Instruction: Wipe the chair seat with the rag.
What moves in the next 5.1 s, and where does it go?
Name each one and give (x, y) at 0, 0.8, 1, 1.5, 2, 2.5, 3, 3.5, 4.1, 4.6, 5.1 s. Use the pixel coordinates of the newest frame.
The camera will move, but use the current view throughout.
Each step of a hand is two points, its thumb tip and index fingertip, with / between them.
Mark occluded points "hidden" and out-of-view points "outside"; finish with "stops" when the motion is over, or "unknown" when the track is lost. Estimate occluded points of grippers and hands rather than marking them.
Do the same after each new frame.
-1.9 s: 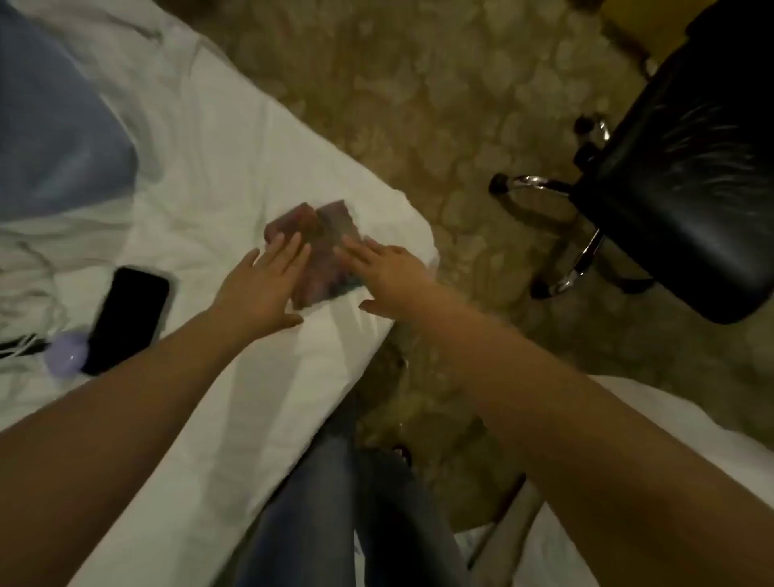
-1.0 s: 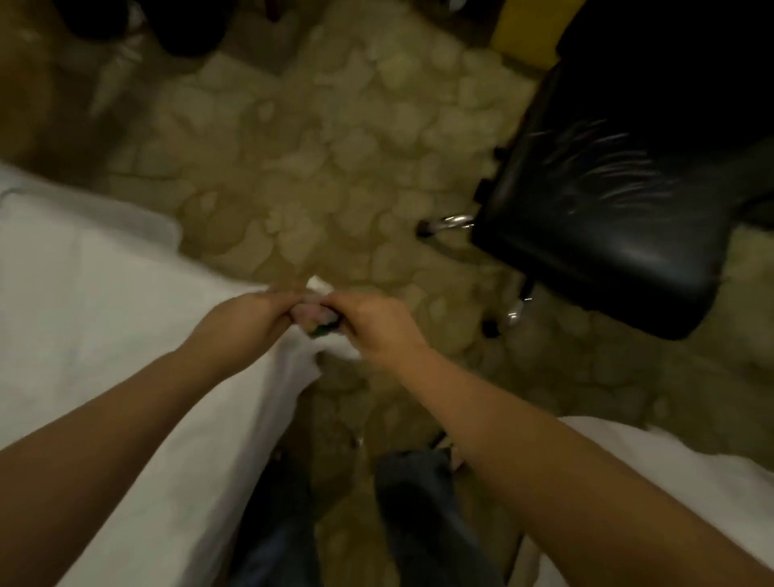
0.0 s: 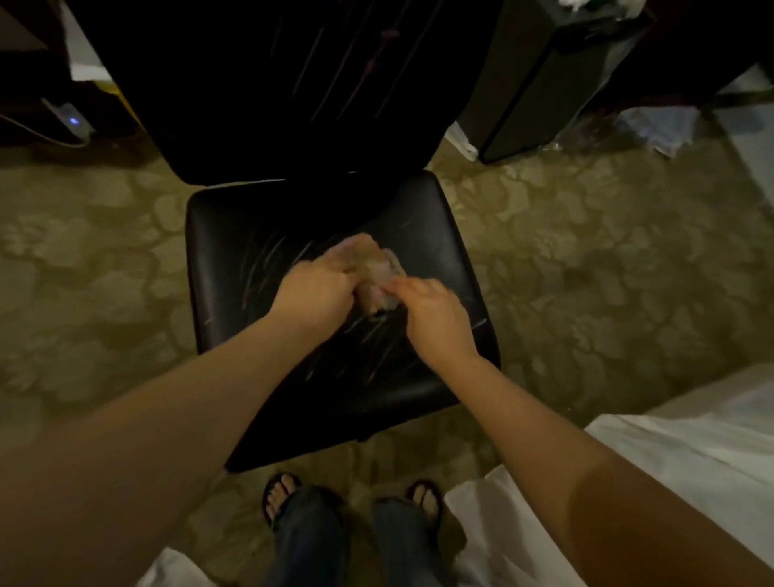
multicolored rag: (365, 274) (375, 237) (323, 338) (326, 337) (334, 269) (306, 219) (275, 203) (246, 227) (240, 333) (215, 296) (216, 330)
left hand: (353, 290)/(367, 272) (303, 309)/(276, 241) (268, 296)/(253, 245) (277, 260)/(262, 238) (273, 254)/(263, 244) (266, 253)/(260, 232) (211, 263)/(189, 240) (208, 281)/(197, 266) (167, 320)/(173, 307) (254, 378)/(194, 371) (273, 407)/(203, 375)
right hand: (412, 310)/(384, 282) (341, 241)/(347, 219) (306, 377)/(290, 357) (314, 372)/(294, 352) (315, 288)/(307, 268) (283, 239)/(274, 218) (246, 213)/(244, 191) (222, 248)/(215, 222) (221, 377)/(205, 363) (201, 322)/(180, 313) (201, 369)/(180, 361)

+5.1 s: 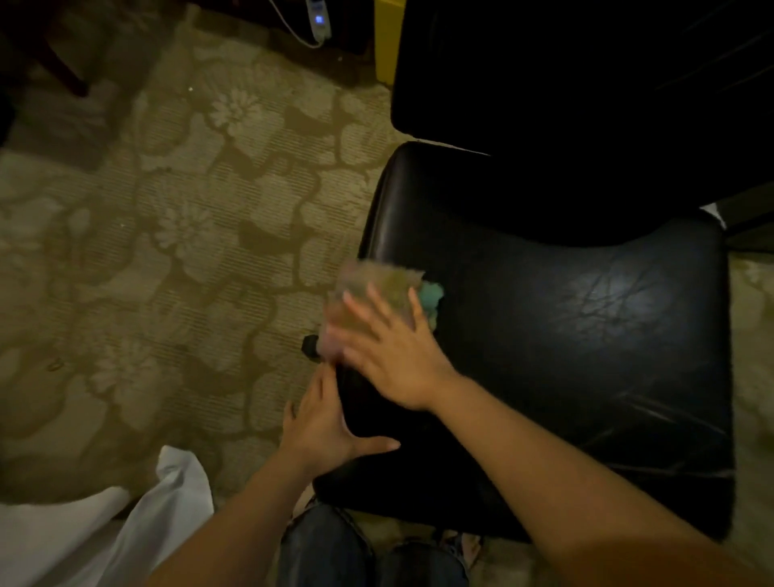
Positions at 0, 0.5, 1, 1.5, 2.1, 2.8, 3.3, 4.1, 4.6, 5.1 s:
multicolored rag: (379, 309) (539, 355) (608, 319) (576, 255) (531, 212) (626, 347) (725, 379) (580, 439) (659, 440) (652, 488)
left hand: (405, 453)/(331, 345) (406, 336)/(398, 251) (452, 307)/(418, 273) (439, 381)/(422, 265) (442, 344)/(431, 235) (554, 295)/(571, 254) (555, 303)/(564, 254) (631, 335)/(612, 282) (631, 345)/(616, 301) (627, 339)/(617, 303)
right hand: (343, 349)/(322, 320) (490, 354)/(509, 314) (565, 307)/(583, 278) (542, 255)/(550, 219) (486, 217)/(493, 181) (599, 343)/(579, 314) (663, 360)/(689, 339) (546, 443)/(554, 405) (622, 440)/(620, 399) (601, 505)/(607, 459)

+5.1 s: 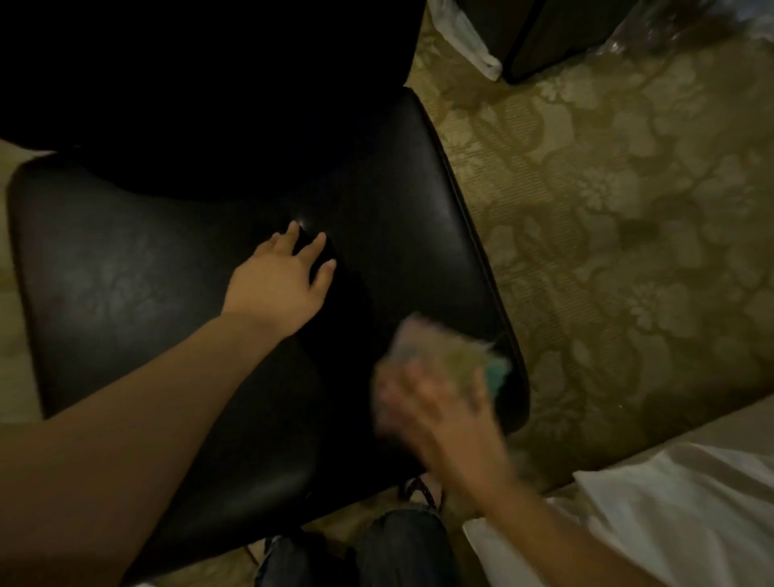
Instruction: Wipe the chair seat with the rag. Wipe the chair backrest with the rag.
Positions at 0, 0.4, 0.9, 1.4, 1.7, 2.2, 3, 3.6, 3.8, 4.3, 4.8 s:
multicolored rag: (438, 376) (255, 446) (212, 463) (405, 256) (445, 341) (241, 295) (75, 154) hidden hidden hidden hidden
left hand: (330, 259)/(319, 225) (311, 280)/(298, 233) (244, 353)/(182, 275) (246, 356)/(182, 278) (248, 352)/(180, 279) (240, 356)/(173, 281) outside unknown
right hand: (402, 421)/(386, 377) (216, 513)/(196, 462) (176, 530)/(157, 484) (360, 261)/(379, 218) (404, 356)/(419, 311) (211, 334)/(201, 288) outside/(70, 101) unknown

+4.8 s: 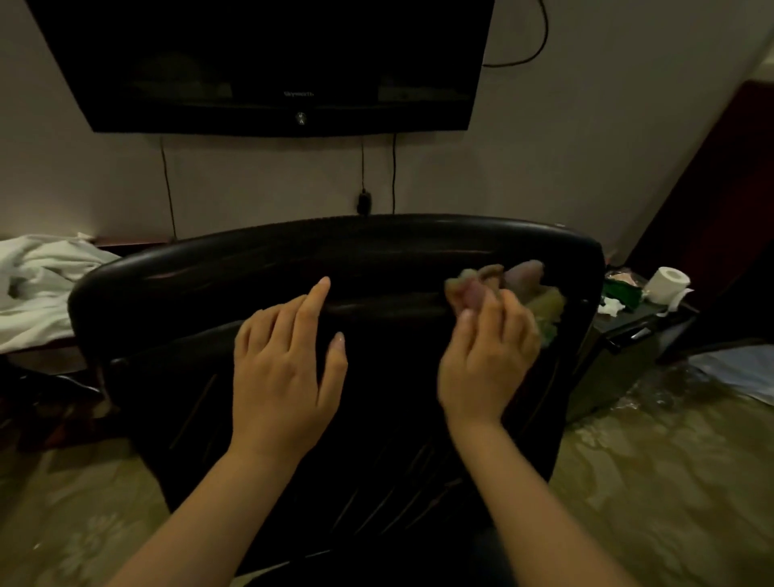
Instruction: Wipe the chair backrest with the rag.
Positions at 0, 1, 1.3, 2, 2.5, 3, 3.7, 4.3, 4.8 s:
multicolored rag: (507, 304) (549, 281) (488, 284) (285, 308) (224, 326) (262, 455) (314, 358) (337, 490) (373, 540)
left hand: (337, 332)/(320, 279) (323, 328)/(305, 280) (279, 356)/(255, 284) (183, 402)/(45, 275) (187, 395)/(68, 260) (125, 354)/(108, 267) (253, 255)/(220, 219) (304, 288)/(207, 218) (387, 372)/(351, 309)
right hand: (469, 311)/(486, 289) (528, 282)/(511, 282) (465, 299)/(460, 283) (239, 340)/(249, 320) (185, 366)/(187, 338) (260, 485)/(217, 472) (296, 406)/(269, 363) (339, 517)/(295, 493) (372, 542)/(361, 549)

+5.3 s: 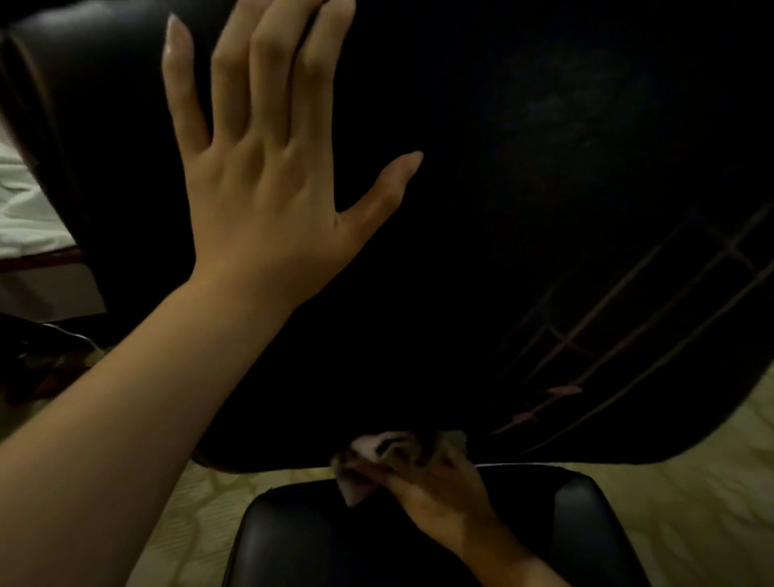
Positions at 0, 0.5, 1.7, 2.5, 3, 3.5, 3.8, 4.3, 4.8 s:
multicolored rag: (398, 462) (531, 395) (469, 354) outside (558, 175) (556, 230) outside outside (766, 122)
left hand: (406, 130)/outside (496, 252)/(480, 151) (461, 226)/(454, 141) outside outside outside outside outside outside
right hand: (387, 470)/(363, 423) (473, 407)/(465, 359) (415, 374)/(403, 330) (715, 131)/outside (473, 235)/(492, 130) (503, 289)/(515, 190) outside (759, 61)/outside outside/(731, 84)

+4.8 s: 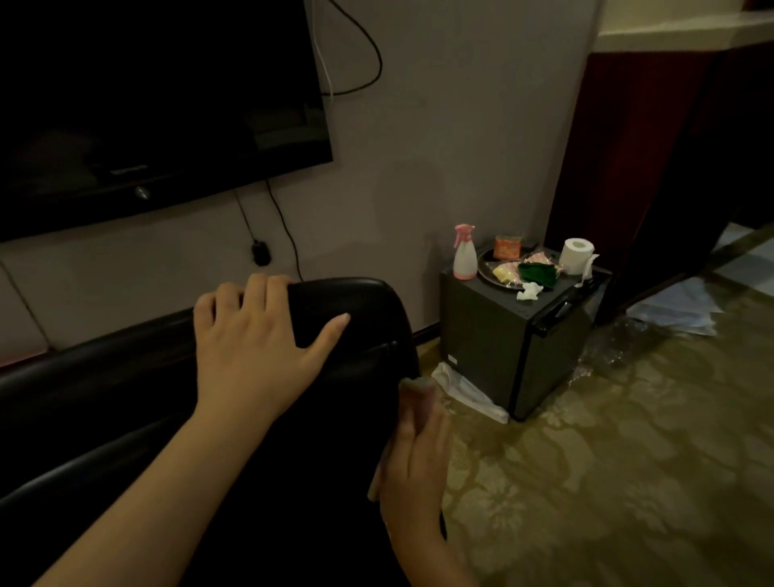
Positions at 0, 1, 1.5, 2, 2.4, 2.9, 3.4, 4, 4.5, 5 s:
multicolored rag: (411, 420) (70, 377) (3, 393) outside outside outside outside outside outside (102, 426)
left hand: (342, 314)/(278, 291) outside outside outside outside outside outside/(32, 571) outside/(25, 576) outside outside
right hand: (405, 398)/(401, 385) (18, 422)/(35, 348) outside outside outside outside outside outside outside (70, 470)/(98, 428)

